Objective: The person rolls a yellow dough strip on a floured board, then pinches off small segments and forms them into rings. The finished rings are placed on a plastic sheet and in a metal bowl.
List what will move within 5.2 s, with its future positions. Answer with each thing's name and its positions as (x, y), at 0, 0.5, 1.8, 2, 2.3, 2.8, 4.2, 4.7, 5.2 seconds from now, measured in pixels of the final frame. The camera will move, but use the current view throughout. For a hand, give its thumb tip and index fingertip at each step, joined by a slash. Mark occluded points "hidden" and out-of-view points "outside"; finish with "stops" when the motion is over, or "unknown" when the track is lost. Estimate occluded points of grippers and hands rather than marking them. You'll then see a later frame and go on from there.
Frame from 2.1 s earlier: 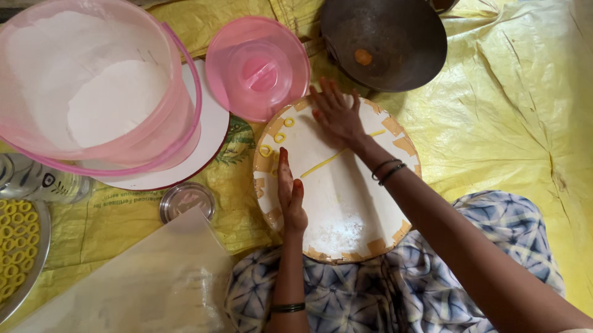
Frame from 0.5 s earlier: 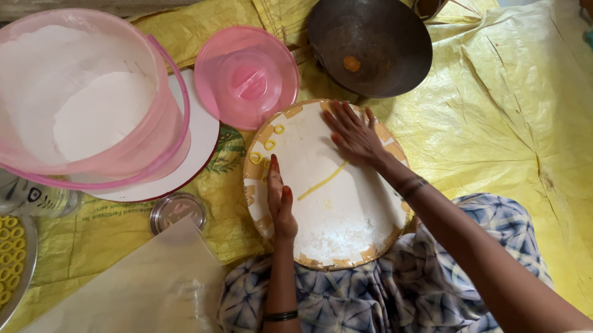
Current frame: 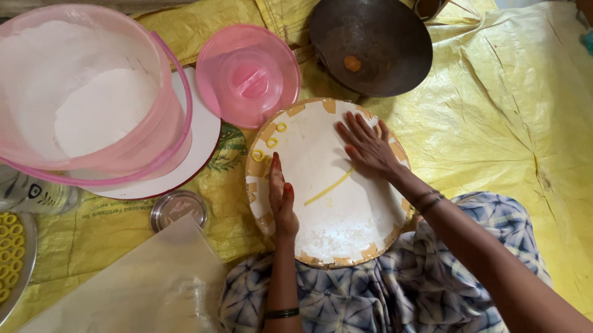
yellow dough strip: (348, 174) (336, 163) (346, 170) (350, 172) (330, 163) (340, 186) (320, 176) (339, 193) (332, 168)
left hand: (287, 184)/(274, 157) (287, 184)/(274, 157) (283, 187)/(271, 158) (280, 187)/(269, 158) (265, 194)/(254, 163) (257, 196)/(249, 164) (235, 203)/(226, 173) (239, 201)/(232, 169) (246, 203)/(240, 167)
right hand: (346, 149)/(339, 123) (321, 122)/(319, 98) (302, 189)/(293, 161) (306, 191)/(300, 163) (277, 148)/(276, 118) (295, 206)/(287, 177) (259, 154)/(263, 123) (292, 207)/(288, 175) (281, 154)/(280, 124)

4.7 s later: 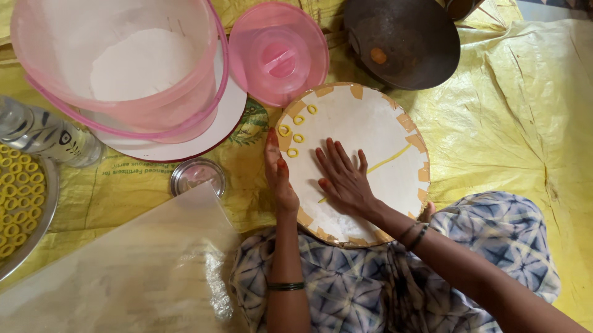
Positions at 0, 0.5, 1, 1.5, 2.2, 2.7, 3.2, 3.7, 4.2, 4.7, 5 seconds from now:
yellow dough strip: (369, 171) (362, 148) (373, 154) (349, 170) (362, 142) (367, 156) (348, 159) (346, 160) (355, 172) (354, 153) (340, 170)
left hand: (279, 161)/(271, 132) (286, 164)/(279, 132) (294, 162)/(285, 131) (293, 162)/(285, 132) (291, 160)/(283, 131) (290, 160)/(280, 132) (281, 164)/(273, 133) (272, 168)/(265, 138) (270, 166)/(263, 135) (272, 166)/(263, 136) (282, 163)/(277, 133)
right hand: (320, 180)/(319, 149) (314, 128)/(317, 99) (326, 148)/(326, 120) (342, 143)/(341, 117) (311, 134)/(308, 106) (317, 158)/(316, 130) (294, 160)/(293, 128) (288, 157)/(287, 127) (297, 194)/(292, 163) (290, 137)/(290, 104) (330, 146)/(331, 117)

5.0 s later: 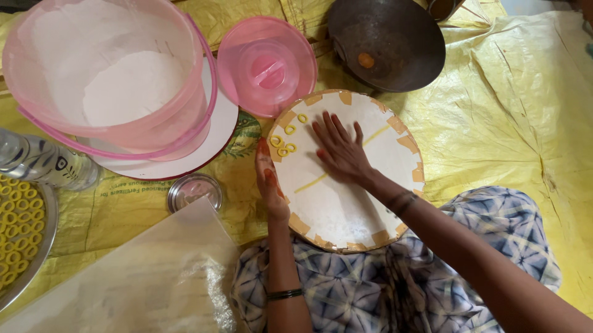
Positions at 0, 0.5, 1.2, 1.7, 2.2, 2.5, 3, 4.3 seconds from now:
yellow dough strip: (328, 174) (332, 162) (351, 168) (344, 159) (348, 161) (345, 157) (350, 169) (344, 168)
right hand: (316, 151)/(315, 122) (316, 126)/(311, 101) (354, 132)/(352, 105) (349, 105)/(350, 81) (354, 107)/(354, 84) (353, 102)/(353, 79) (371, 110)/(368, 89) (327, 137)/(321, 112)

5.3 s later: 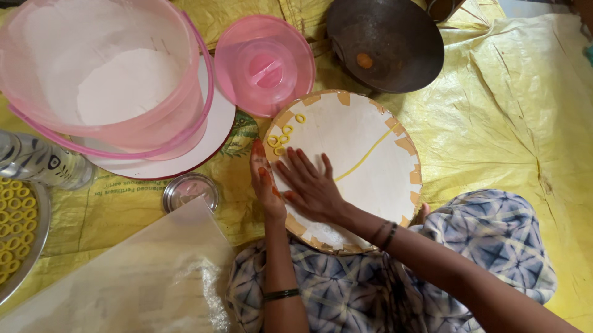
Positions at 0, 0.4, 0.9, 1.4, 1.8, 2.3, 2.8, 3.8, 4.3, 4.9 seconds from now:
yellow dough strip: (345, 175) (342, 163) (333, 174) (337, 184) (339, 162) (351, 177) (334, 168) (357, 164) (334, 165) (343, 170)
right hand: (285, 194)/(280, 163) (274, 175)/(271, 144) (315, 144)/(315, 115) (327, 160)/(322, 132) (309, 123)/(309, 98) (348, 153)/(344, 127) (315, 140)/(311, 114) (309, 185)/(300, 156) (309, 132)/(304, 104) (335, 145)/(330, 121)

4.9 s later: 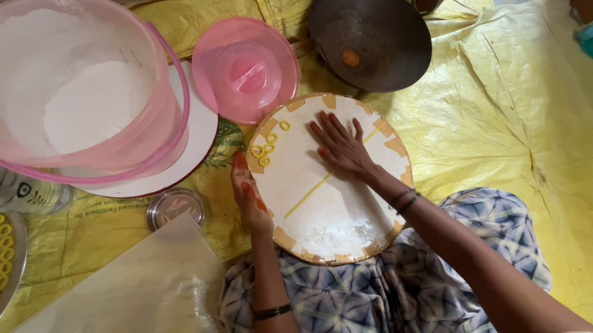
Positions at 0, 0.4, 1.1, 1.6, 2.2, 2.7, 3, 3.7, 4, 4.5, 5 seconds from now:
yellow dough strip: (330, 174) (329, 167) (331, 166) (327, 178) (325, 178) (313, 162) (318, 184) (328, 173) (331, 189) (327, 178) (328, 174)
left hand: (245, 186)/(237, 156) (247, 185)/(238, 155) (247, 183)/(239, 154) (245, 183)/(238, 154) (246, 183)/(237, 155) (245, 185)/(237, 156) (242, 183)/(235, 155) (238, 185)/(230, 156) (236, 187)/(228, 156) (220, 193)/(213, 163) (226, 193)/(219, 161)
right hand: (320, 149)/(313, 123) (347, 117)/(345, 94) (331, 124)/(327, 98) (320, 163)/(312, 137) (320, 165)/(311, 137) (290, 129)/(287, 101) (315, 169)/(308, 141) (279, 177)/(273, 146) (280, 215)/(271, 183) (261, 202)/(252, 169) (258, 187)/(249, 157)

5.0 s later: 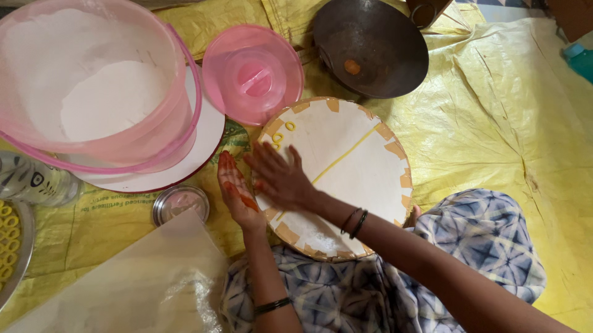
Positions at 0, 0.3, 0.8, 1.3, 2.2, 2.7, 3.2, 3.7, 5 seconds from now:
yellow dough strip: (326, 170) (321, 173) (320, 166) (330, 178) (324, 151) (324, 151) (332, 150) (361, 143) (377, 149)
left hand: (228, 185)/(222, 156) (231, 183)/(227, 154) (243, 182)/(237, 154) (244, 181)/(237, 153) (259, 179)/(248, 161) (281, 193)/(267, 180) (269, 190)/(270, 189) (312, 193)/(309, 190) (328, 178)/(328, 179)
right hand: (259, 183)/(251, 154) (311, 144)/(308, 117) (310, 129)/(304, 106) (354, 136)/(349, 114) (391, 166)/(393, 150) (371, 179)/(367, 170) (363, 185)/(358, 179) (337, 193)/(329, 174) (347, 195)/(338, 192)

